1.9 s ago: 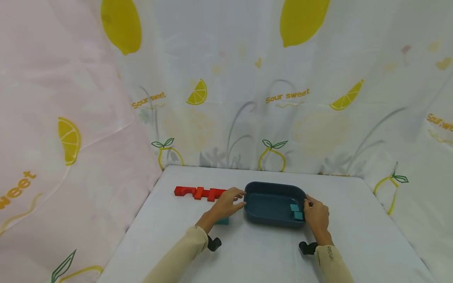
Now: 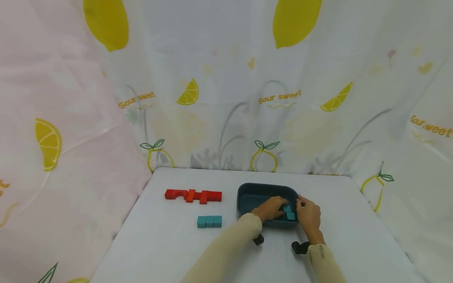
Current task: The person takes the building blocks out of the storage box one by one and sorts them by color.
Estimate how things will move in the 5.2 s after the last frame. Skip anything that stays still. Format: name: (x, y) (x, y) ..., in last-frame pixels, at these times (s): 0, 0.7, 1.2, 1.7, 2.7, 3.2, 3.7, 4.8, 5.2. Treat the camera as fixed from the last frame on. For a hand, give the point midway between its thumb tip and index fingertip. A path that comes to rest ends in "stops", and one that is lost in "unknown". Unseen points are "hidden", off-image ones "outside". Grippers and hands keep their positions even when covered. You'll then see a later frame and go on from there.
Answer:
teal cube block: (287, 209) (282, 202) (265, 195) (243, 198) (193, 215) (191, 219) (192, 223) stops
left hand: (283, 210) (278, 203) (262, 195) (238, 199) (189, 214) (186, 219) (188, 222) (211, 204) (243, 199)

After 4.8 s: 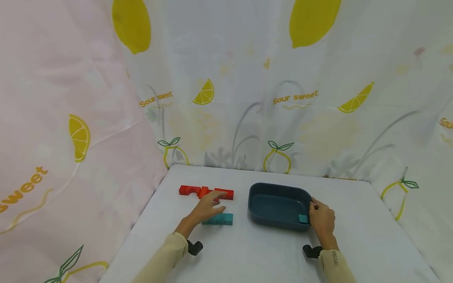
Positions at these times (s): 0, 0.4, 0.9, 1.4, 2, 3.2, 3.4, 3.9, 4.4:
teal cube block: (303, 219) (303, 219) (303, 219) (303, 219) (304, 218) (266, 203) (252, 206) (217, 208) (195, 211)
left hand: (223, 202) (254, 199) (288, 207) (301, 218) (302, 220) (264, 204) (249, 206) (213, 208) (192, 212)

